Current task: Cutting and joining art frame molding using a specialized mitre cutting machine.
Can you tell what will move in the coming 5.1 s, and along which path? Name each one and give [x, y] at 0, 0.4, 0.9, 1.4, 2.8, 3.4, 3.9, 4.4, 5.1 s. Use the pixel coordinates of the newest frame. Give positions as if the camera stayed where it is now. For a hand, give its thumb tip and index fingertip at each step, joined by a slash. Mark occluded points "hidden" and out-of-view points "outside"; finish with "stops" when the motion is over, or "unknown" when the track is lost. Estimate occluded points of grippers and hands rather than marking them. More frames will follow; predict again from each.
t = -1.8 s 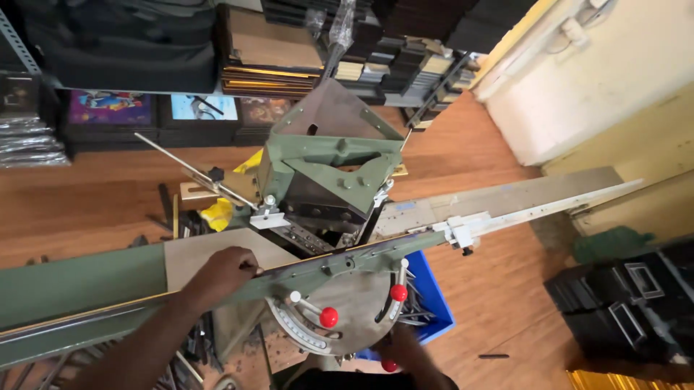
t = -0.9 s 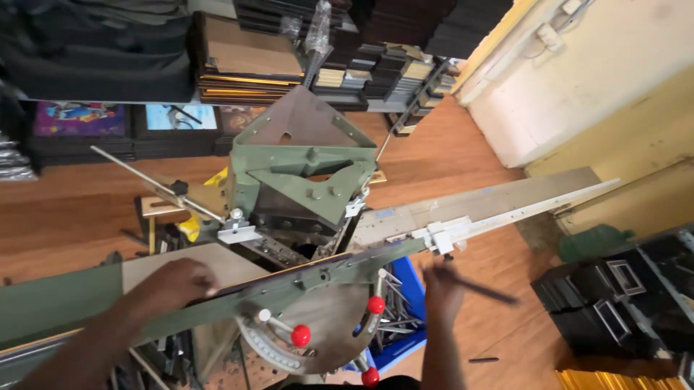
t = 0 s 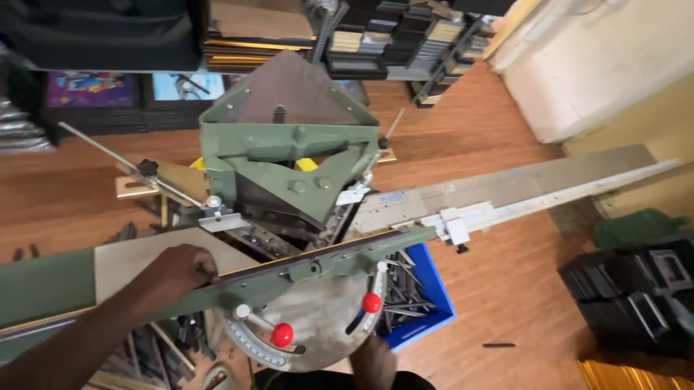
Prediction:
long black and gold molding strip: [152, 295] [119, 305] [128, 302] [121, 298] [100, 306] [102, 307] [121, 301] stops
short black and gold molding piece: hidden hidden hidden hidden [359, 234] [361, 238] [409, 238] [458, 213] [463, 296]
machine lever with red knob: [373, 368] [386, 348] [390, 345] [394, 333] [356, 369] [357, 377] stops
left hand: [211, 280]/[210, 280] [204, 281]/[208, 281] [207, 279]/[207, 277] [207, 277]/[208, 275] [220, 266]/[203, 273] [223, 263]/[202, 274] [216, 270]/[206, 273] stops
right hand: [353, 336]/[363, 337] [364, 331]/[374, 329] [367, 327]/[377, 319] [373, 321]/[382, 317] [339, 345]/[349, 325] [385, 239]/[381, 233] [435, 266]/[440, 254] [467, 265]/[475, 258] [438, 311]/[432, 319]

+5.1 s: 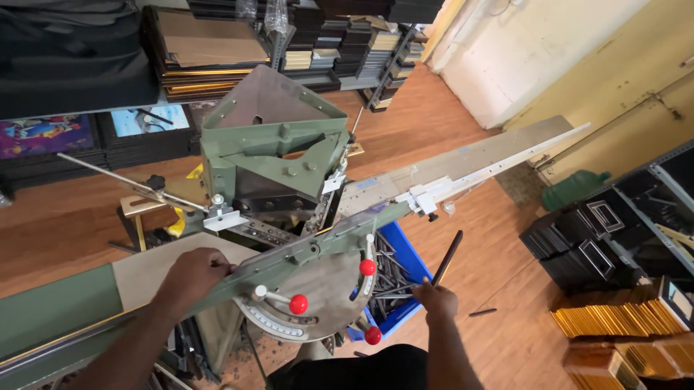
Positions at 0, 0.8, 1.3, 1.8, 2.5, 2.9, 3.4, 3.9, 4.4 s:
long black and gold molding strip: [157, 307] [223, 284] [226, 283] [234, 279] [235, 277] [236, 274] [236, 279] [236, 274] [232, 280]
machine lever with red knob: [373, 335] [371, 339] [370, 341] [386, 314] [388, 303] [391, 301] [391, 299] [391, 297] [391, 286]
left hand: [231, 268]/[227, 269] [252, 263]/[260, 259] [224, 283]/[223, 282] [220, 283]/[222, 283] [220, 280]/[218, 280] stops
right hand: [427, 277]/[423, 286] [347, 332]/[357, 314] [349, 324]/[358, 309] [363, 313]/[371, 309] [369, 301]/[374, 296] [375, 298]/[382, 296] [371, 295]/[379, 290] [373, 295]/[381, 293] [371, 285]/[375, 269]

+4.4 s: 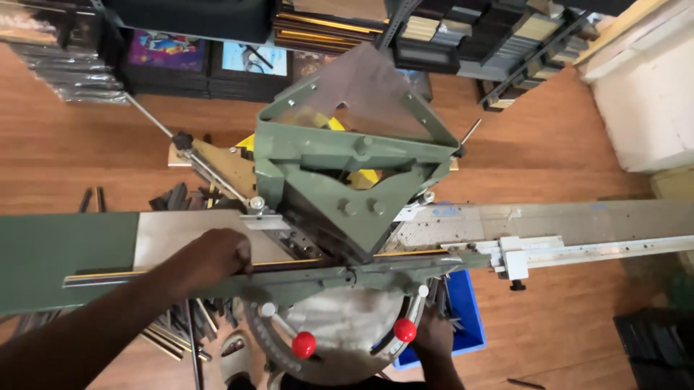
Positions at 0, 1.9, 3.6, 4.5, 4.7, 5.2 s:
long black and gold molding strip: [257, 268] [114, 380] hidden hidden hidden hidden
short black and gold molding piece: [403, 256] [412, 228] [491, 369] [537, 384] [541, 373] hidden
machine lever with red knob: [432, 336] outside stops
left hand: [241, 260]/[242, 261] outside/[25, 374] outside/[521, 382] [419, 380]/[423, 375] outside/[384, 387] outside
right hand: [409, 319]/[421, 301] [449, 258]/[446, 234] outside outside outside [471, 358]/[475, 366]

